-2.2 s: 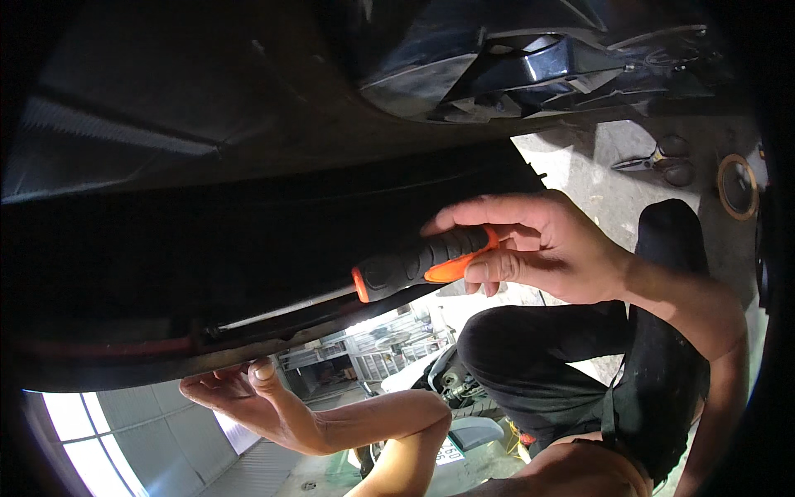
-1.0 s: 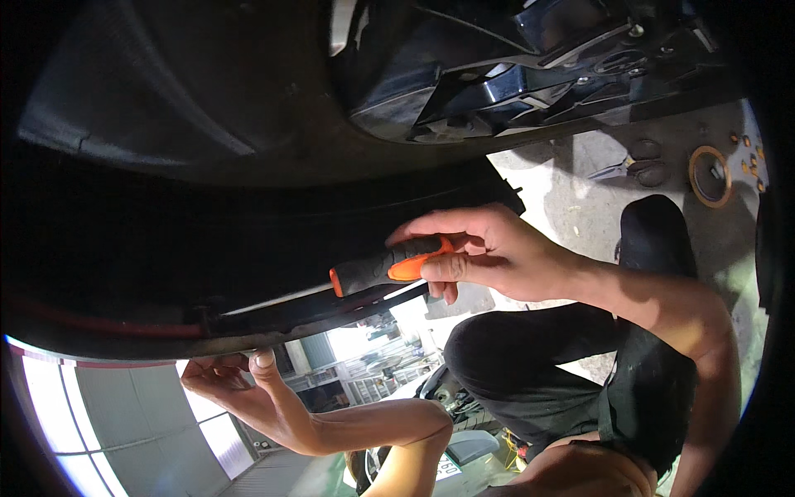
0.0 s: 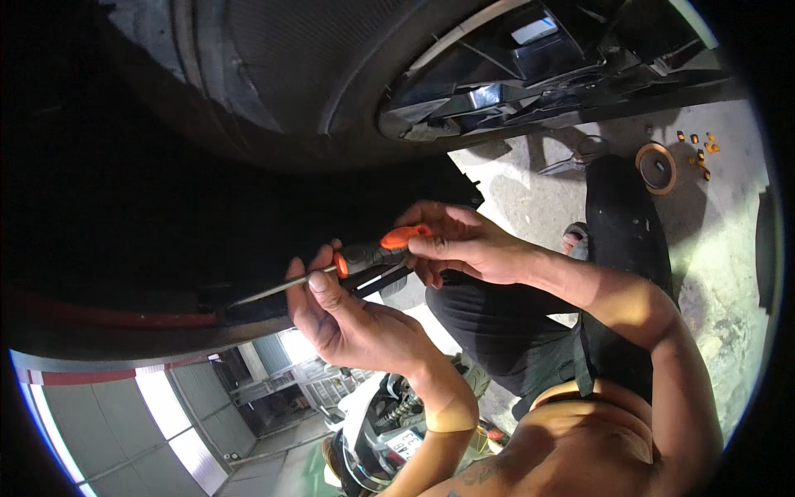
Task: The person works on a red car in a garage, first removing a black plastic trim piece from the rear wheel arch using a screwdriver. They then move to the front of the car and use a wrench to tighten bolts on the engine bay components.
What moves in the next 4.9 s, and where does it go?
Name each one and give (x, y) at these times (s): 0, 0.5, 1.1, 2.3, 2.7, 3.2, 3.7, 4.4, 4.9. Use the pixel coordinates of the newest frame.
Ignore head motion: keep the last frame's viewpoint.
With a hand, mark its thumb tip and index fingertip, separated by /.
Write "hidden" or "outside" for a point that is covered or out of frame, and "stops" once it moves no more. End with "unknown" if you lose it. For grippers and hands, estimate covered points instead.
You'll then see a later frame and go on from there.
orange and black screwdriver: (345, 263) (347, 268) (341, 273) (356, 285) (357, 283) (366, 266) (377, 247) (380, 246) (375, 249)
left hand: (312, 284)/(294, 261) (315, 283)/(307, 260) (349, 255)/(324, 255) (359, 282)/(327, 264) (361, 274)/(333, 272) (365, 282)/(334, 281) (378, 250)/(360, 245) (338, 213)/(343, 206) (350, 210)/(354, 204)
right hand: (416, 245)/(403, 244) (420, 234)/(410, 247) (421, 224)/(406, 239) (418, 247)/(418, 283) (416, 246)/(404, 260) (277, 309)/(246, 289) (325, 224)/(314, 229) (255, 251)/(252, 242) (246, 250)/(245, 243)

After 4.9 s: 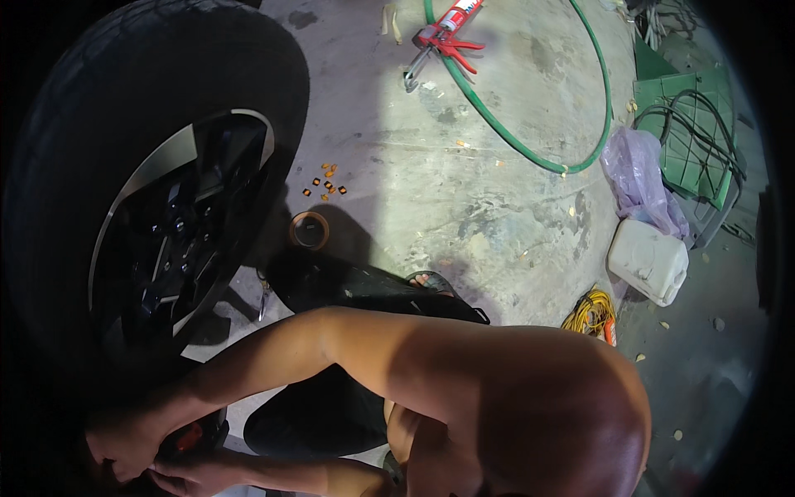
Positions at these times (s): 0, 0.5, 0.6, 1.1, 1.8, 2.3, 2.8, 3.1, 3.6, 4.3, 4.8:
orange and black screwdriver: (189, 439) (257, 386) (269, 377) (320, 336) (302, 315) (296, 292) (292, 292) (298, 283) (298, 295) stops
left hand: (152, 420)/(155, 419) (212, 414)/(211, 405) (240, 380)/(237, 372) (312, 339)/(316, 329) (307, 315)/(310, 308) (299, 294)/(301, 289) (297, 298)/(296, 290) (302, 287)/(304, 280) (298, 297)/(300, 292) (303, 297)/(306, 291) (305, 299)/(308, 293)
right hand: (120, 476)/(117, 473) (136, 482)/(122, 484) (120, 468)/(109, 463) (125, 409)/(122, 422) (120, 385)/(83, 366) (96, 374)/(75, 368) (84, 384)/(61, 373) (88, 410)/(81, 411) (94, 450)/(87, 443) (90, 460)/(109, 461) (80, 449)/(107, 456)

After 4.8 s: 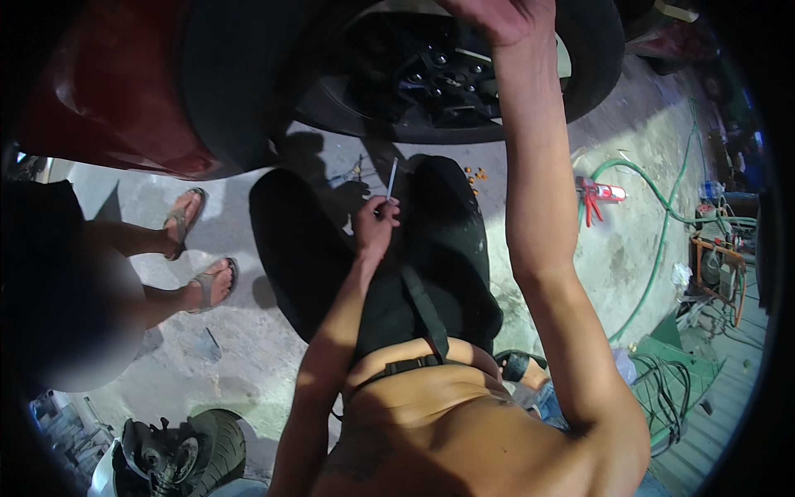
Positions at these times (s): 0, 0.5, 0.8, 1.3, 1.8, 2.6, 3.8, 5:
orange and black screwdriver: (388, 201) (382, 206) (371, 198) (373, 203) (377, 202) hidden hidden hidden
black plastic wheel arch trim: (230, 68) (230, 68) (230, 68) (230, 68) (230, 68) (230, 68) (234, 96) (217, 97)
left hand: (390, 203)/(395, 203) (382, 205)/(389, 204) (372, 199)/(379, 197) (377, 205)/(379, 206) (379, 204)/(379, 201) (414, 209)/(407, 198) (287, 172)/(282, 176) (271, 164)/(272, 170)
right hand: outside outside outside (470, 210)/(465, 211) (470, 217)/(470, 212) (413, 237)/(415, 208) (321, 141)/(326, 101) (306, 137)/(308, 110)

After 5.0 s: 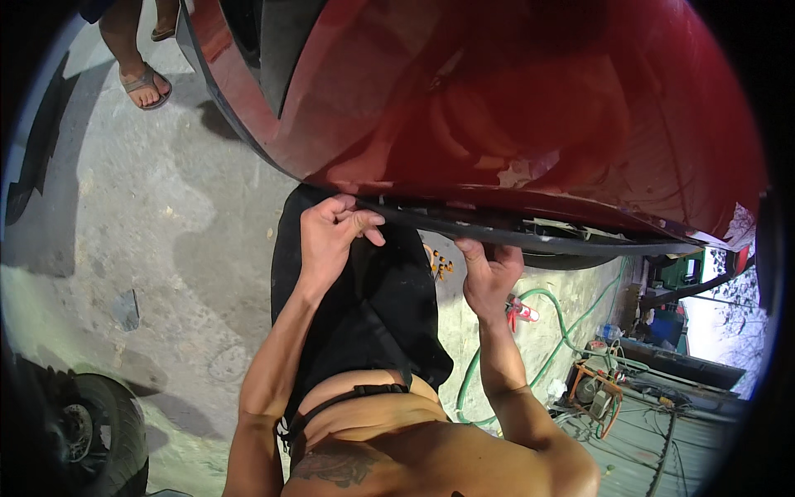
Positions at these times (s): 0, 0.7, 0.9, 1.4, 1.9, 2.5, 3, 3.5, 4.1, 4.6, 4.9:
black plastic wheel arch trim: (522, 241) (530, 243) (536, 241) (546, 217) (552, 203) (565, 187) (541, 210) (553, 212) (572, 181) (639, 188) (619, 189)
left hand: (371, 213)/(367, 217) (362, 214)/(363, 221) (362, 213)/(364, 221) (365, 208)/(371, 222) outside/(236, 492) (315, 248)/(234, 186) (365, 207)/(364, 218) (356, 198)/(357, 205) (330, 193)/(335, 195) (386, 204)/(373, 216) (426, 196)/(417, 199)
right hand: (456, 243)/(470, 225) (454, 239)/(474, 220) (466, 241)/(493, 216) (483, 218)/(500, 203) (465, 216)/(482, 201) (432, 215)/(456, 186) (391, 209)/(416, 190) (410, 217)/(438, 193) (381, 205)/(389, 187) (528, 203)/(502, 210) (528, 210)/(504, 188)

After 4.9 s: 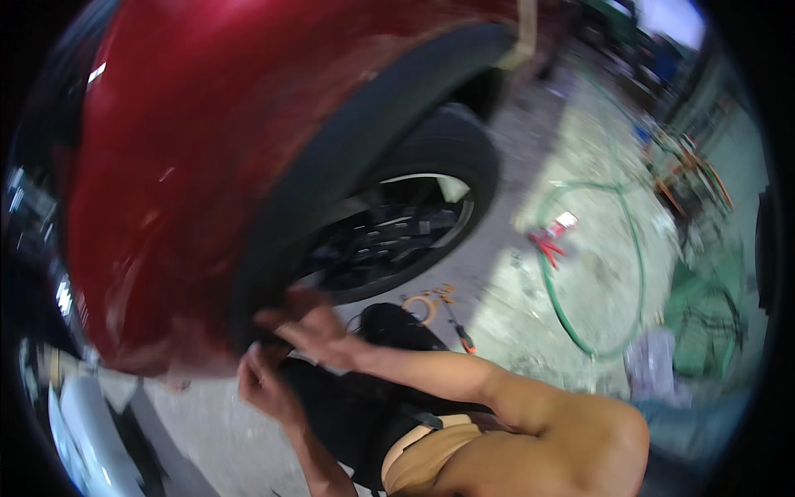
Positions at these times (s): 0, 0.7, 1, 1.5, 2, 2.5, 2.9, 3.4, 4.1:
black plastic wheel arch trim: (329, 155) (339, 193) (337, 195) (325, 165) (322, 184) (317, 225) (320, 227) (314, 254) (317, 282)
left hand: (249, 354)/(263, 349) (259, 323)/(267, 325) (261, 317)/(266, 315) (246, 330)/(264, 335) (254, 325)/(268, 325) (254, 355)/(265, 357) (259, 356)/(262, 366) (277, 356)/(238, 344) (279, 374)/(240, 349)
right hand: (258, 317)/(259, 309) (295, 260)/(293, 223) (296, 253)/(298, 218) (320, 184)/(334, 140) (331, 192)/(344, 178) (288, 405)/(290, 388) (281, 388)/(290, 373) (289, 326)/(259, 316) (291, 308)/(265, 292)

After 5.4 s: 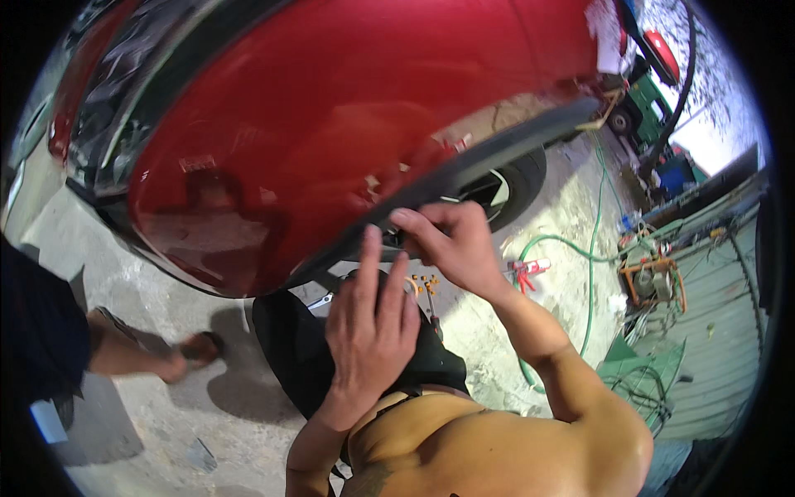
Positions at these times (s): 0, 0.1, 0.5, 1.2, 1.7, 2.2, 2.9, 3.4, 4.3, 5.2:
black plastic wheel arch trim: (447, 178) (443, 170) (469, 124) (548, 104) (633, 87) hidden hidden hidden hidden hidden
left hand: (402, 290)/(399, 253) (396, 279)/(394, 243) (348, 245)/(314, 228) (282, 253)/(205, 278) (298, 368)/(268, 367) (340, 407)/(299, 431) (149, 419)/(144, 409) (49, 376)/(59, 369) unknown
right hand: (399, 216)/(409, 244) (391, 215)/(400, 246) (383, 213)/(383, 248) (457, 198)/(446, 235) (560, 24)/outside (559, 101)/(581, 51) (614, 137)/(602, 63) unknown

